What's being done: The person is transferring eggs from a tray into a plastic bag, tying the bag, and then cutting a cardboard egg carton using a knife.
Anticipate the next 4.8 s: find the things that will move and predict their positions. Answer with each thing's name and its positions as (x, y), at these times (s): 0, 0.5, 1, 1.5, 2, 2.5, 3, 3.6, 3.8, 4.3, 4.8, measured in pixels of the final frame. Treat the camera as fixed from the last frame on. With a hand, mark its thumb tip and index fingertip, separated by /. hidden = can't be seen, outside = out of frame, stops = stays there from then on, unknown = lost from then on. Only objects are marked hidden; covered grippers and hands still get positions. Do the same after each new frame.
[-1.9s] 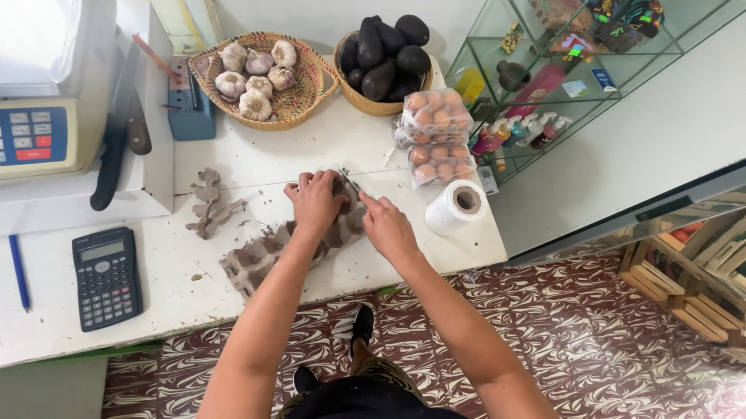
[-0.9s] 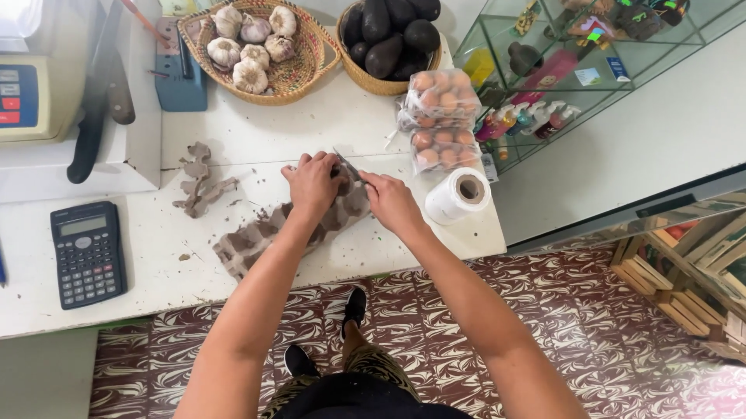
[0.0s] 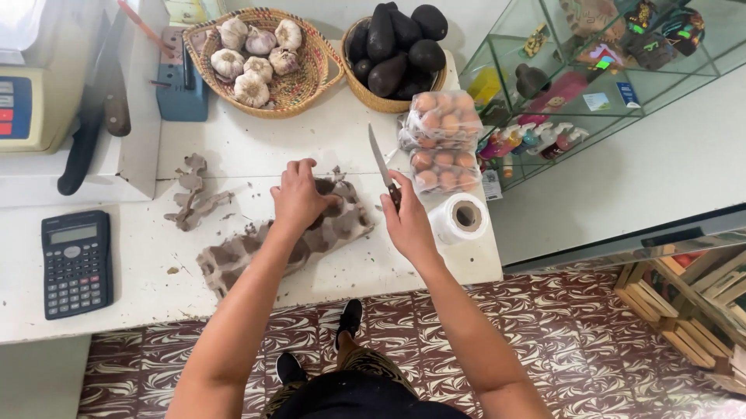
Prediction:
wooden-handled kitchen knife: (384, 169) (392, 189) (313, 125) (226, 179) (229, 247) (255, 240) (253, 242) (257, 232) (265, 247) (258, 241) (252, 247)
grey cardboard egg carton: (286, 239) (345, 224) (305, 209) (250, 214) (298, 226) (319, 222) (316, 221) (318, 216) (326, 228) (323, 217) (314, 230)
left hand: (338, 201)/(312, 166) (331, 185)/(301, 177) (255, 197)/(237, 146) (233, 228)/(224, 210) (208, 225)/(228, 236) (240, 215)/(241, 227) (242, 216)/(242, 226) (248, 219)/(246, 229) (253, 218)/(250, 227) (246, 215)/(244, 223) (238, 224)/(247, 242)
right hand: (385, 196)/(389, 172) (400, 207)/(390, 198) (325, 176)/(329, 132) (250, 203)/(239, 172) (258, 288)/(249, 255) (273, 276)/(265, 249) (279, 282)/(268, 254) (277, 264)/(265, 237) (289, 284)/(277, 257) (276, 275)/(266, 248) (272, 284)/(266, 258)

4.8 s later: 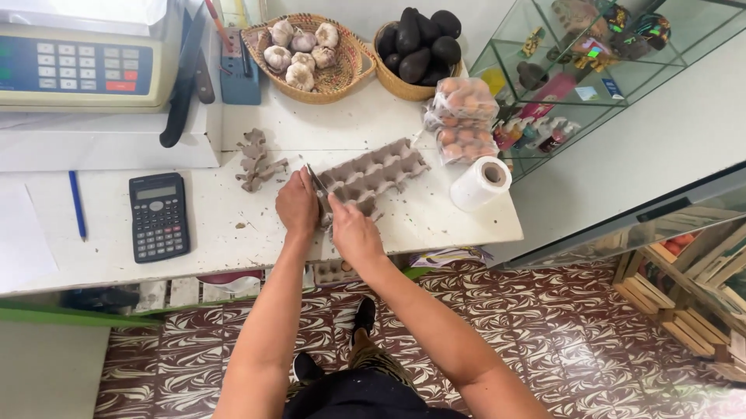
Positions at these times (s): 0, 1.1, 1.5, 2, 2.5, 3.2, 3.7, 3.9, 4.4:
wooden-handled kitchen knife: (319, 186) (319, 187) (323, 194) (323, 202) (329, 203) (321, 203) (325, 194) (319, 194) (332, 205)
grey cardboard egg carton: (367, 177) (372, 171) (372, 171) (365, 155) (356, 169) (338, 157) (330, 152) (334, 149) (348, 161)
left hand: (305, 169)/(307, 190) (310, 168)/(309, 186) (312, 167)/(310, 186) (305, 165)/(307, 186) (321, 184)/(293, 180) (311, 192)/(304, 193) (323, 192)/(307, 196) (313, 194)/(301, 196) (318, 199)/(306, 197)
right hand: (336, 218)/(329, 197) (333, 207)/(323, 189) (337, 214)/(328, 201) (339, 223)/(328, 203) (340, 218)/(331, 202) (339, 228)/(330, 213) (351, 213)/(335, 201) (342, 205)/(322, 197) (361, 226)/(342, 210)

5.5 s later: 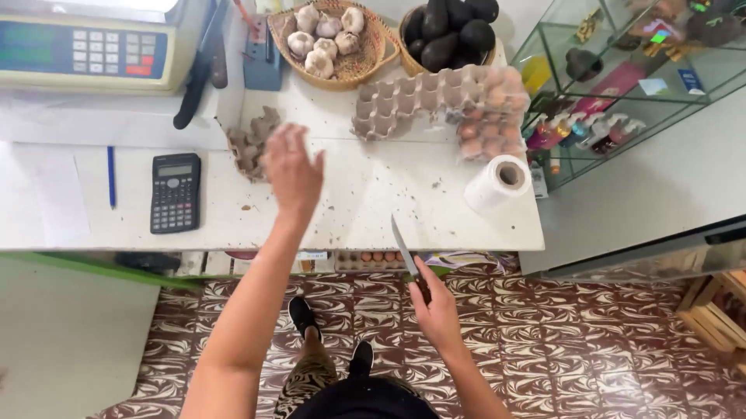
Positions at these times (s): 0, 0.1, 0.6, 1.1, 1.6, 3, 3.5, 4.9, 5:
wooden-handled kitchen knife: (404, 250) (414, 264) (408, 208) (367, 178) (363, 172) (370, 178) (371, 182) (359, 173) (355, 168)
grey cardboard egg carton: (420, 102) (420, 102) (377, 160) (380, 170) (378, 167) (382, 171) (384, 170) (371, 162) (369, 161)
left hand: (324, 148)/(305, 127) (365, 153)/(363, 129) (365, 221)/(361, 188) (358, 174)/(345, 157) (357, 180)/(350, 173) (359, 181)/(357, 176) (357, 180)/(357, 174) (341, 174)/(340, 164) (340, 173)/(341, 163)
right hand: (410, 285)/(415, 259) (414, 288)/(419, 266) (411, 239)/(415, 216) (382, 212)/(374, 187) (380, 207)/(370, 181) (387, 207)/(375, 186) (391, 211)/(379, 191) (373, 196)/(366, 177) (369, 187)/(362, 170)

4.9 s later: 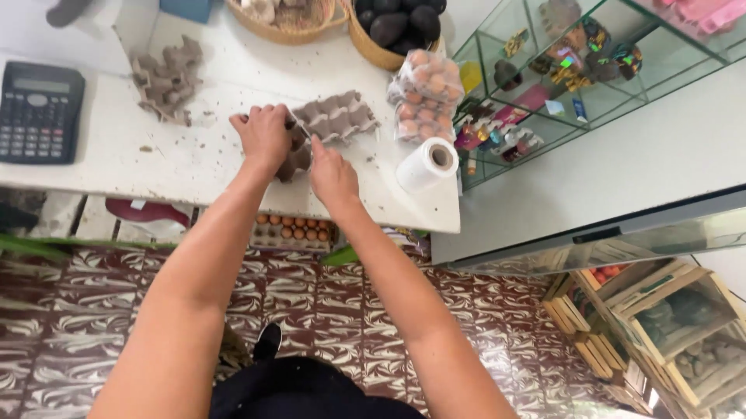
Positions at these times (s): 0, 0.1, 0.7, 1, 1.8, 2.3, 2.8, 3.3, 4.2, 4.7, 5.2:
wooden-handled kitchen knife: (305, 133) (301, 127) (311, 134) (312, 146) (312, 142) (312, 140) (299, 123) (333, 151) (323, 106) (320, 84) (378, 150)
grey cardboard egg carton: (317, 126) (315, 123) (309, 117) (312, 121) (305, 122) (309, 125) (315, 123) (368, 110) stops
six-cup cardboard egg carton section: hidden hidden hidden hidden hidden hidden hidden (279, 132) (278, 135) (272, 128) (253, 110)
left hand: (281, 134)/(282, 122) (280, 132)/(283, 122) (279, 132)/(283, 120) (309, 154)/(289, 104) (305, 156)/(287, 115) (304, 150)/(287, 116) (303, 140)/(286, 121) (318, 124)/(269, 71) (243, 97)/(248, 101) (234, 97)/(243, 94) (337, 78)/(330, 49)
right hand: (318, 160)/(312, 139) (315, 150)/(308, 131) (325, 161)/(318, 138) (317, 176)/(315, 143) (322, 174)/(318, 146) (325, 175)/(317, 143) (314, 153)/(304, 126) (341, 187)/(341, 160) (312, 131)/(328, 110) (302, 105)/(325, 92) (371, 175)/(375, 167)

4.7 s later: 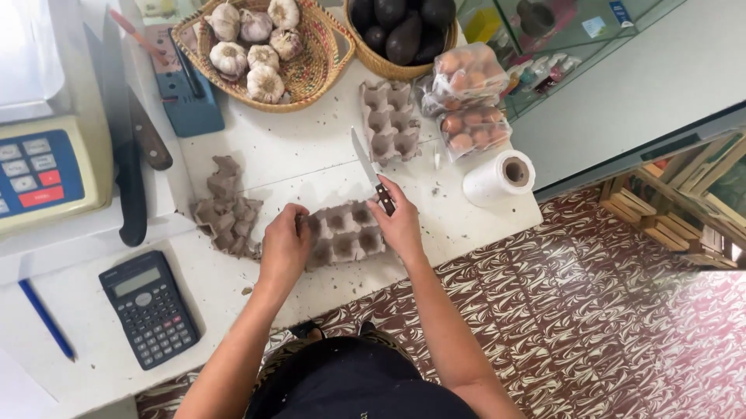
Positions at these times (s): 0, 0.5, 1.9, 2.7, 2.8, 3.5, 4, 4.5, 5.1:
wooden-handled kitchen knife: (372, 172) (449, 207) (434, 165) (428, 156) (427, 153) (433, 159) (431, 165) (429, 161) (424, 154)
grey cardboard egg carton: (390, 121) (390, 121) (345, 171) (351, 165) (351, 165) (353, 165) (357, 173) (357, 172) (354, 167)
six-cup cardboard egg carton section: (343, 233) (301, 223) stops
left hand: (303, 228)/(305, 217) (380, 151)/(362, 125) (421, 185)/(397, 145) (414, 172)/(403, 155) (413, 170)/(402, 155) (405, 162)/(401, 155) (408, 160)/(402, 158) (407, 159)/(402, 156) (399, 150)/(395, 148)
right hand: (365, 204)/(378, 176) (455, 239)/(452, 224) (455, 201)/(447, 174) (447, 185)/(436, 162) (450, 185)/(439, 164) (454, 194)/(443, 171) (452, 194)/(439, 171) (451, 191)/(438, 169) (443, 183)/(431, 161)

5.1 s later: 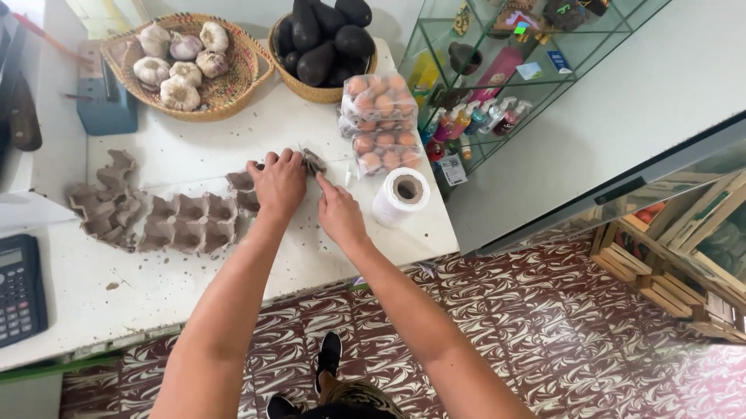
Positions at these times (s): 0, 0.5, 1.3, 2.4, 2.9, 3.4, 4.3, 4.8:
wooden-handled kitchen knife: (314, 170) (306, 168) (328, 195) (299, 198) (299, 198) (302, 195) (290, 194) (294, 209)
grey cardboard egg carton: (270, 186) (266, 185) (261, 187) (210, 234) (229, 219) (222, 199) stops
ragged cardboard carton offcut: (105, 215) (105, 215) (105, 215) (105, 215) (105, 215) (105, 215) (86, 224) (88, 186)
thin jagged cardboard strip: (117, 177) (117, 177) (117, 177) (117, 177) (117, 177) (117, 177) (110, 187) (144, 185)
left hand: (298, 168)/(296, 166) (293, 167)/(291, 167) (262, 158)/(241, 149) (197, 208)/(203, 197) (207, 202)/(209, 181) (153, 160)/(159, 144) (79, 242)/(54, 221) (119, 187)/(109, 177)
right hand: (324, 198)/(316, 176) (319, 202)/(310, 176) (335, 233)/(330, 201) (228, 199)/(230, 177) (240, 172)/(268, 161) (316, 219)/(316, 201) (314, 214)/(305, 203) (306, 223)/(303, 211)

